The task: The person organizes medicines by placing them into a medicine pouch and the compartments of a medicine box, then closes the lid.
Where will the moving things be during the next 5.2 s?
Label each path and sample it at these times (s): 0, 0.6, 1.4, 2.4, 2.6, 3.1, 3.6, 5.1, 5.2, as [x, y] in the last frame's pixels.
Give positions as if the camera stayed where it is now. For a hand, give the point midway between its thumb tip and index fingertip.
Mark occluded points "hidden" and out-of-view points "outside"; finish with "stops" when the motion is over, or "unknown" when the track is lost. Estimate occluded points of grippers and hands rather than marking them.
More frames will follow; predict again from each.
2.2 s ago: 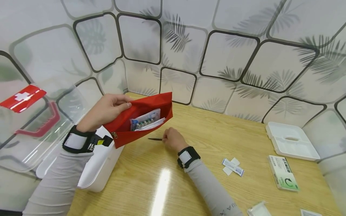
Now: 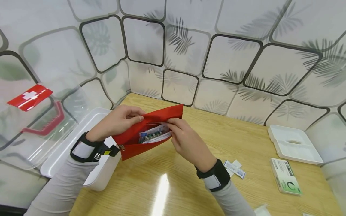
red zippered pouch: [149, 131] [148, 133] [153, 134] [162, 138] [165, 137] [171, 135] [173, 129] [165, 139] [166, 140]
left hand: [144, 118] [145, 119] [150, 119] [158, 126] [159, 127] [160, 133] [156, 137] [148, 137] [148, 137]
right hand: [168, 130] [172, 130] [160, 143] [146, 147] [151, 144] [157, 140] [159, 139] [203, 130] [204, 130]

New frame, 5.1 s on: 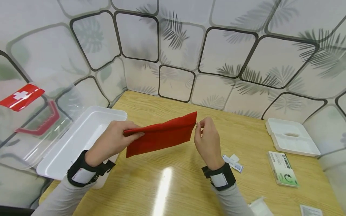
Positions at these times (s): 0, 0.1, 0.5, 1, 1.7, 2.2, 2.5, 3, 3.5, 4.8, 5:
red zippered pouch: [161, 135] [161, 136] [160, 136] [133, 126] [78, 137] [89, 140] [91, 143] [96, 146] [99, 146] [93, 147] [93, 147]
left hand: [144, 134] [143, 134] [141, 135] [107, 129] [48, 144] [70, 143] [70, 148] [78, 151] [91, 155] [210, 137] [227, 133]
right hand: [199, 126] [200, 125] [197, 126] [193, 128] [193, 128] [192, 129] [190, 131] [192, 132] [221, 135] [251, 131] [257, 131]

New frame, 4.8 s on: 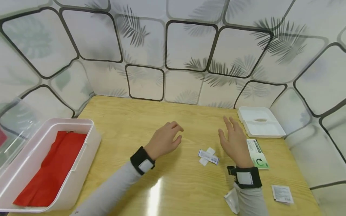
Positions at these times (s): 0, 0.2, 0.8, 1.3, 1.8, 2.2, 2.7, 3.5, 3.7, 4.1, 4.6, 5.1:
white compartment tray: [261, 122] [261, 122] [262, 121] [251, 121] [211, 116] [184, 122] [164, 137] [154, 143] stops
blue and white wrapped bandage: [209, 157] [209, 157] [209, 157] [209, 157] [209, 157] [209, 157] [209, 157] [206, 156] [208, 157] [206, 143] [171, 138] [155, 150]
left hand: [183, 134] [200, 127] [247, 124] [235, 123] [197, 117] [170, 120] [149, 134] [141, 125] stops
right hand: [222, 123] [227, 122] [234, 120] [236, 120] [234, 120] [231, 122] [222, 133] [212, 159] [214, 159] [204, 143] [168, 138] [153, 145]

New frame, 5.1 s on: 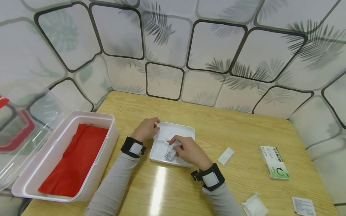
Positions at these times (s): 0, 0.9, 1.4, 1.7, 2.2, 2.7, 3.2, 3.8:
right hand: [172, 145] [172, 146] [171, 147] [172, 146] [174, 146] [173, 147] [226, 150] [225, 148]

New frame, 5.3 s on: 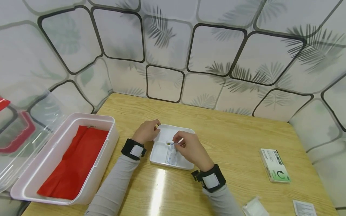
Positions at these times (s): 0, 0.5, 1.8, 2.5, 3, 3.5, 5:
white wrapped bandage: [176, 146] [174, 154] [174, 155] [177, 152] stops
white gauze packet: [256, 208] [256, 208] [256, 208] [256, 208] [256, 208] hidden [210, 152]
right hand: [174, 143] [171, 146] [172, 148] [216, 160] [248, 187] unknown

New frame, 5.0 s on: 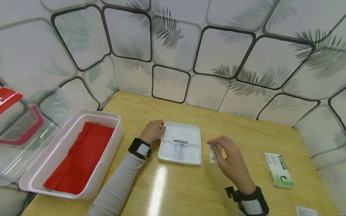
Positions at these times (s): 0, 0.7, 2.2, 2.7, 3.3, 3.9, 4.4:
white gauze packet: [215, 154] [194, 151] [190, 155] stops
right hand: [210, 145] [191, 143] [193, 154] [193, 153] [236, 140] [282, 159] [274, 164]

